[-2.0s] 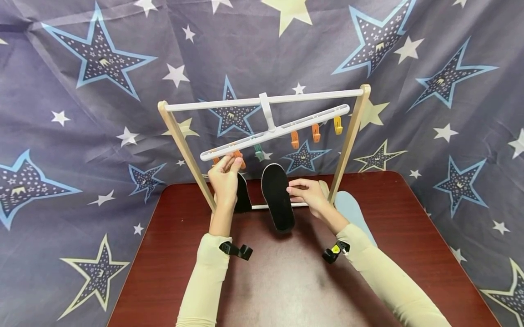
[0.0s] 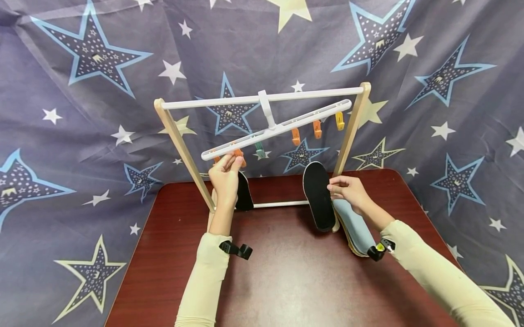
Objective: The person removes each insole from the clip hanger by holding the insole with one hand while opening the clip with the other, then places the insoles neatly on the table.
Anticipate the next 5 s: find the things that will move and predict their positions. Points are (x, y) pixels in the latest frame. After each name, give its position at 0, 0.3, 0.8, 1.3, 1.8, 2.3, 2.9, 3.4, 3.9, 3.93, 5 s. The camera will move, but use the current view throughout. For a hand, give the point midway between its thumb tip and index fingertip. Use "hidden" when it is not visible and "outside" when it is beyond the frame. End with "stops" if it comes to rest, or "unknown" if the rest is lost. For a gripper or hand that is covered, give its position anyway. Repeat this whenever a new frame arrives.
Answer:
black insole: (318, 196) (326, 197) (336, 198) (346, 200) (356, 201) (360, 207) (360, 212) (357, 215) (356, 216) stops
right hand: (320, 185) (326, 186) (337, 188) (347, 189) (356, 190) (359, 194) (355, 197) (354, 200) (351, 202) stops

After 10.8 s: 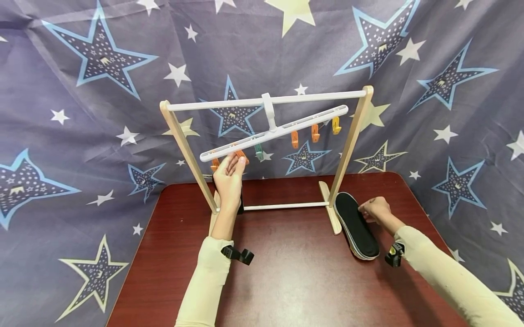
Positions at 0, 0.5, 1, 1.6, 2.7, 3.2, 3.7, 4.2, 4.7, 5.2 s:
black insole: (241, 203) (241, 203) (241, 203) (241, 203) (241, 203) (241, 203) (241, 203) (241, 203) (241, 203) (230, 198)
left hand: (232, 154) (229, 158) (229, 162) (190, 166) (207, 161) stops
right hand: (351, 209) (343, 203) (316, 198) (281, 184) (251, 171) (245, 171) (243, 174) (238, 178) (235, 179) (234, 181)

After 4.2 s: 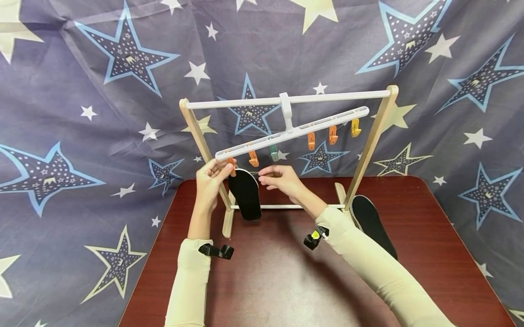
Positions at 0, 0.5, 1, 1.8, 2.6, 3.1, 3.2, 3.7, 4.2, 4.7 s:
black insole: (245, 194) (245, 194) (246, 200) (250, 199) (250, 201) (251, 200) (250, 201) (251, 201) stops

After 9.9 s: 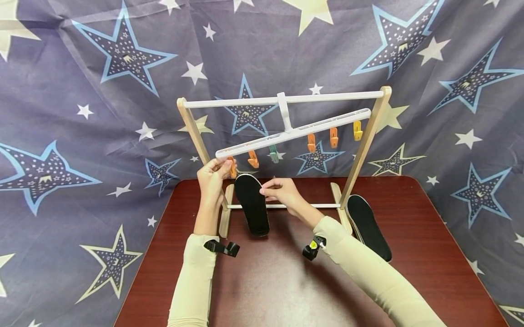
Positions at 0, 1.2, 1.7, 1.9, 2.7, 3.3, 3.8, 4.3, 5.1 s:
black insole: (252, 205) (274, 201) (292, 198) (301, 195) (321, 188) (335, 189) (348, 190) (360, 195) (372, 205)
right hand: (254, 189) (278, 186) (297, 181) (306, 178) (326, 172) (340, 174) (354, 175) (366, 178) (375, 186)

